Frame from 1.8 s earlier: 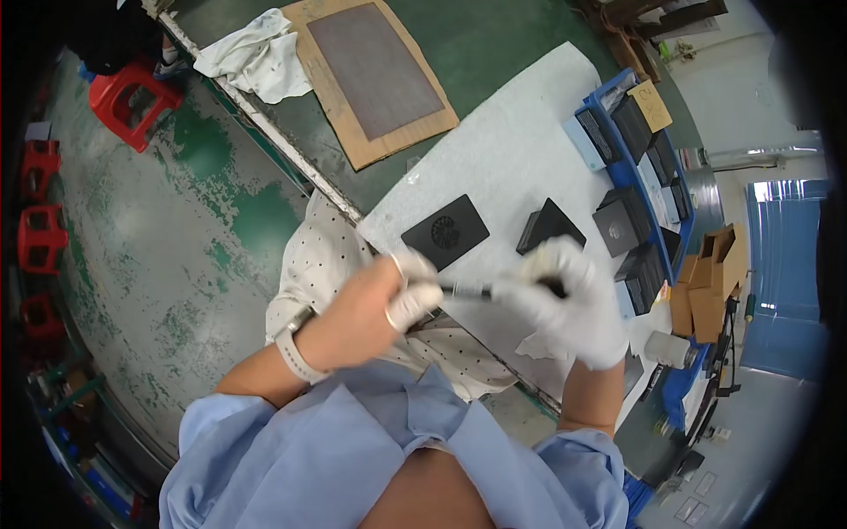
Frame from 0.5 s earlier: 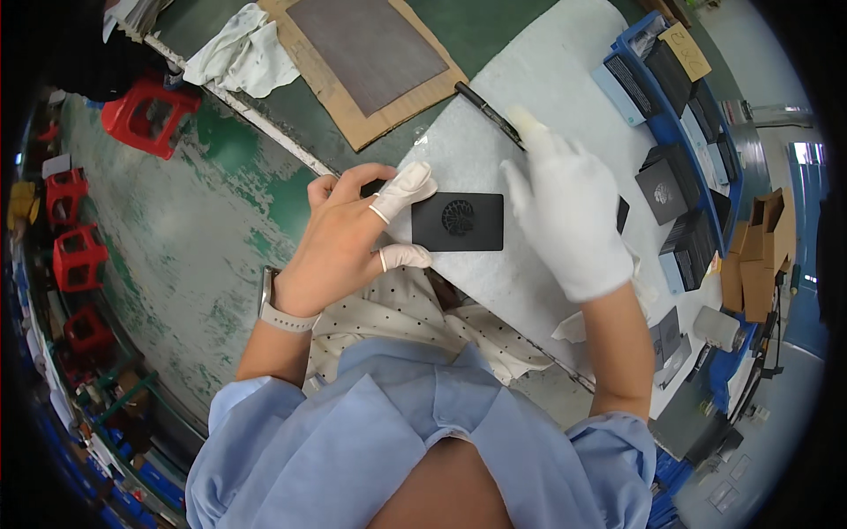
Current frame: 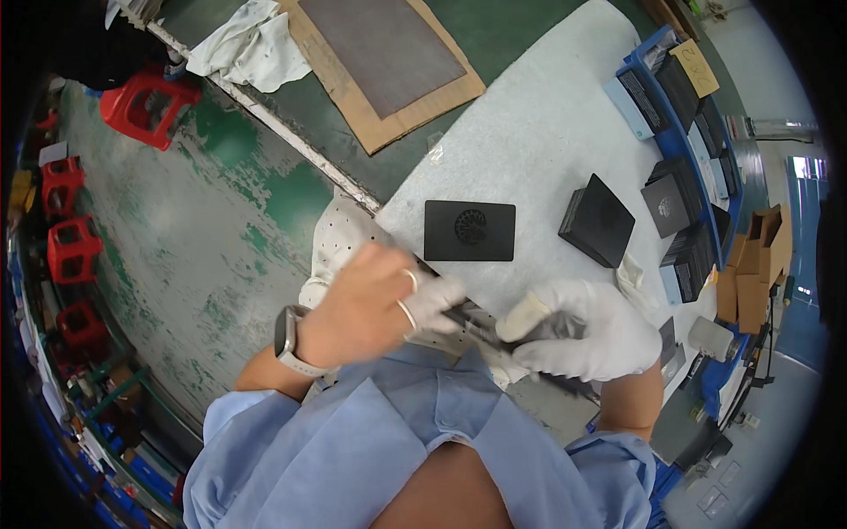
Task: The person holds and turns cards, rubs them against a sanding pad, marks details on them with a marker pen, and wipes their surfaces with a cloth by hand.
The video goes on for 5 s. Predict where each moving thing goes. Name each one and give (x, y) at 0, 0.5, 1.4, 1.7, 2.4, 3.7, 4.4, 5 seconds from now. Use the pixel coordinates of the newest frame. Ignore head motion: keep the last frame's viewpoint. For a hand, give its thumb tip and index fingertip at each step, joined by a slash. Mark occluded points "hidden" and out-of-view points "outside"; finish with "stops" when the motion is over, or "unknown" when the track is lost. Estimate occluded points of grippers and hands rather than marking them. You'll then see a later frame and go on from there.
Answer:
black marker pen: (510, 346) (595, 398) (612, 419) (594, 366) (571, 302) (539, 307) (559, 305) (600, 357)
black marker cap: (459, 317) hidden hidden (508, 364) (427, 226) (439, 178) (438, 179) (486, 349)
left hand: (442, 325)/(460, 275) (484, 409)/(482, 405) (491, 409)/(510, 421) (518, 391)/(516, 357) (417, 215)/(416, 263) (410, 148)/(428, 219) (414, 164)/(439, 211) (498, 384)/(487, 338)
right hand: (521, 351)/(510, 333) (513, 414)/(493, 393) (528, 471)/(519, 398) (549, 406)/(542, 378) (521, 276)/(535, 269) (483, 282)/(509, 276) (499, 282)/(516, 277) (535, 371)/(528, 341)

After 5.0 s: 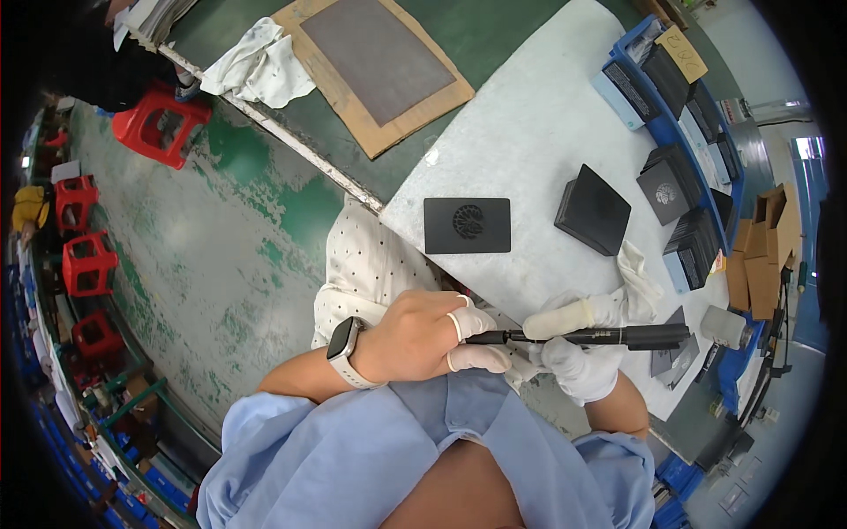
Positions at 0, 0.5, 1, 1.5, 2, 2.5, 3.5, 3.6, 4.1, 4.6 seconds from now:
black and light-blue card: (467, 225) (467, 225) (467, 225) (467, 225) (464, 231) (579, 252) (599, 239) (596, 254) (601, 259) (594, 214)
black marker pen: (598, 337) (570, 345) (478, 332) (555, 155) (523, 137) stops
black marker cap: (487, 337) (503, 350) (454, 328) (528, 117) (493, 100) stops
left hand: (501, 373)/(488, 327) (512, 374)/(493, 344) (450, 317)/(431, 331) (417, 213)/(396, 147) (442, 272)/(432, 181) (543, 350)/(527, 171) (551, 279)/(597, 147) (553, 293)/(603, 164) (549, 301)/(604, 158) (548, 268)/(576, 110)
right hand: (534, 355)/(526, 326) (558, 353)/(560, 303) (497, 341)/(520, 342) (564, 193)/(571, 183) (534, 248)/(545, 185) (571, 266)/(623, 196) (661, 217)/(661, 189) (641, 213)/(642, 171) (689, 221)/(680, 196) (677, 248)/(676, 214)

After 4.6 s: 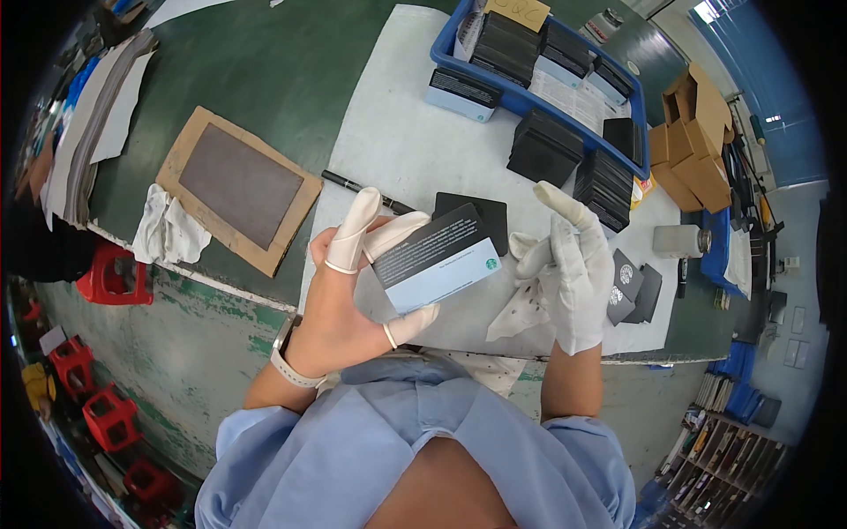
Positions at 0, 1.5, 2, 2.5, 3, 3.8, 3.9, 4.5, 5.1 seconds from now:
black and light-blue card: (435, 258) (436, 292) stops
stained white wiping cloth: (521, 299) (550, 284) (546, 288) (550, 295) (564, 289) (564, 272) (582, 291) (549, 303) (545, 315)
left hand: (424, 312)/(373, 188) (513, 336)/(519, 303) (536, 312)/(537, 292) (540, 280)/(550, 244) (546, 279)/(546, 270) (553, 264)/(552, 199) (569, 297)/(586, 233) (583, 265)/(589, 210) (587, 256)/(593, 199)
right hand: (552, 232)/(545, 194) (605, 269)/(595, 254) (588, 271)/(578, 259) (573, 271)/(571, 252) (605, 282)/(596, 277) (621, 281)/(604, 265) (592, 294)/(585, 255) (529, 350)/(511, 313) (542, 366)/(517, 326)

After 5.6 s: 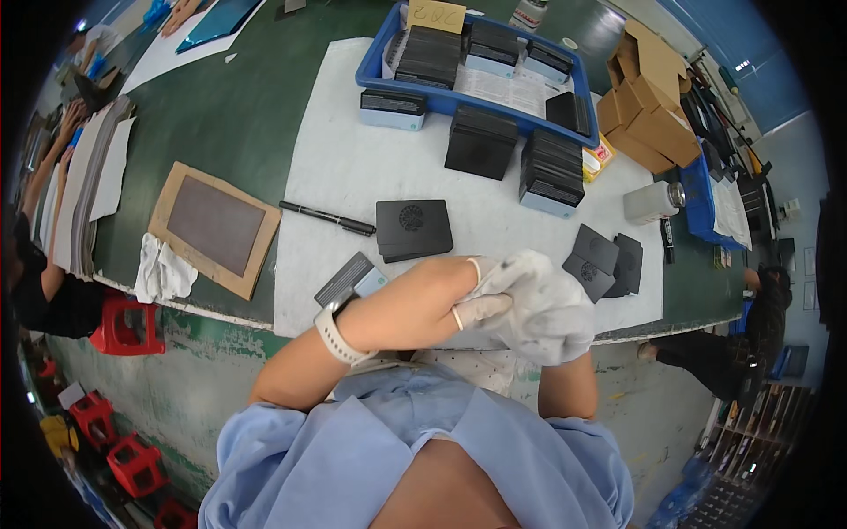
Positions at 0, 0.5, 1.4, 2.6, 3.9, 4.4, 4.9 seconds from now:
black and light-blue card: (351, 282) (351, 282) (368, 281) (339, 286) (341, 312) (337, 310) (365, 331)
stained white wiping cloth: (529, 302) (529, 306) (677, 271) hidden (425, 332) (425, 321) (433, 342)
left hand: (504, 321)/(503, 293) (514, 351)/(488, 339) (376, 312)/(383, 281) (341, 323)/(306, 271) (352, 353)/(332, 287) (371, 347)/(348, 277) (382, 356)/(380, 294)
right hand: (528, 321)/(515, 297) (503, 326)/(493, 299) (687, 218)/(679, 199) (643, 173)/(636, 149) (429, 337)/(410, 318) (431, 339)/(400, 309) (433, 347)/(413, 332)

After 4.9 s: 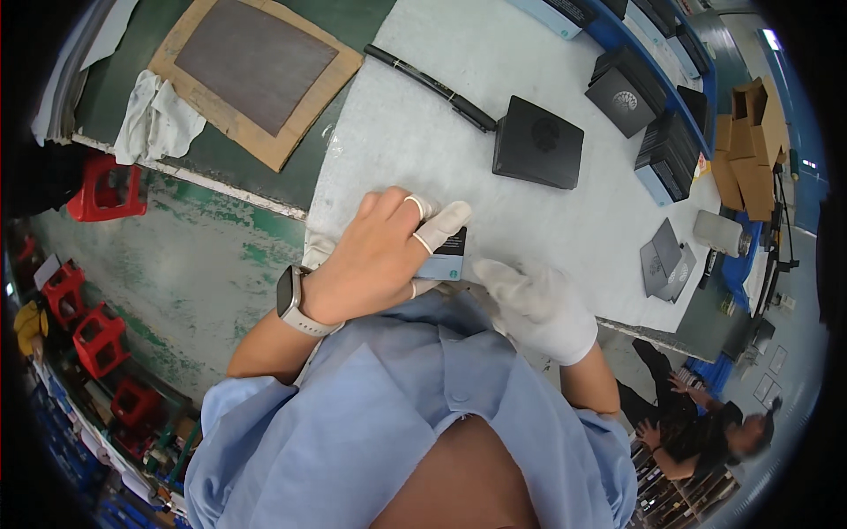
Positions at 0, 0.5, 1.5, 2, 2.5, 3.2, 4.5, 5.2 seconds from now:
black and light-blue card: (441, 254) (436, 262) (429, 265) (424, 262) (423, 260) (425, 262) (426, 261) (433, 256)
stained white wiping cloth: (500, 283) (475, 293) (465, 300) (465, 298) (459, 302) (464, 299) (465, 299) (436, 290)
left hand: (432, 281)/(466, 209) (403, 280)/(462, 223) (398, 272)/(455, 227) (400, 275)/(456, 223) stops
right hand: (497, 287)/(482, 263) (476, 298)/(456, 276) (471, 305)/(460, 281) (478, 305)/(467, 291) (469, 305)/(456, 287) (469, 302)/(454, 278) (471, 302)/(453, 278) (453, 299)/(426, 264)

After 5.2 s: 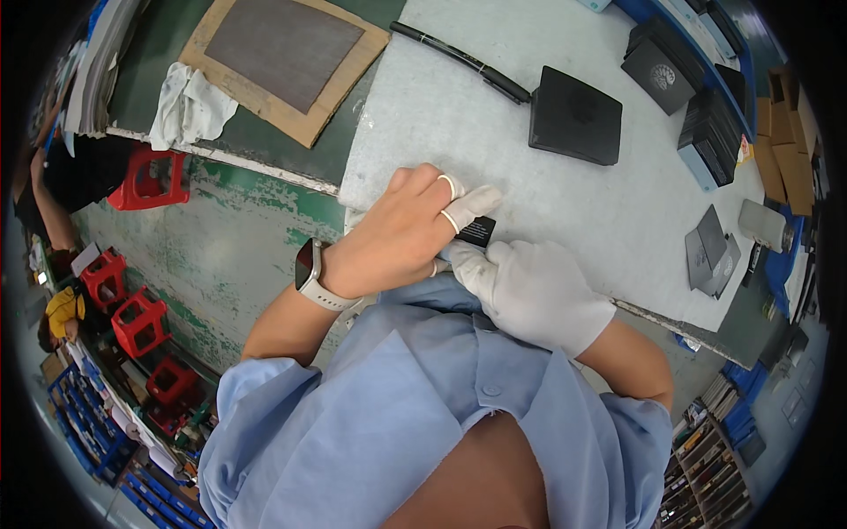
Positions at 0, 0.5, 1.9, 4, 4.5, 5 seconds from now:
black and light-blue card: (470, 234) (470, 235) (536, 220) (491, 219) (491, 227) (490, 229)
stained white wiping cloth: (472, 270) (476, 275) (608, 192) (473, 267) (495, 269) (484, 265)
left hand: (436, 249)/(496, 195) (439, 253)/(493, 188) (497, 267)/(479, 135) (443, 259)/(463, 192) (439, 256)/(462, 197) (445, 278)/(456, 192)
right hand: (490, 280)/(463, 243) (491, 288)/(479, 265) (578, 186)/(595, 145) (509, 275)/(494, 259) (518, 280)/(486, 251) (512, 273)/(482, 251)

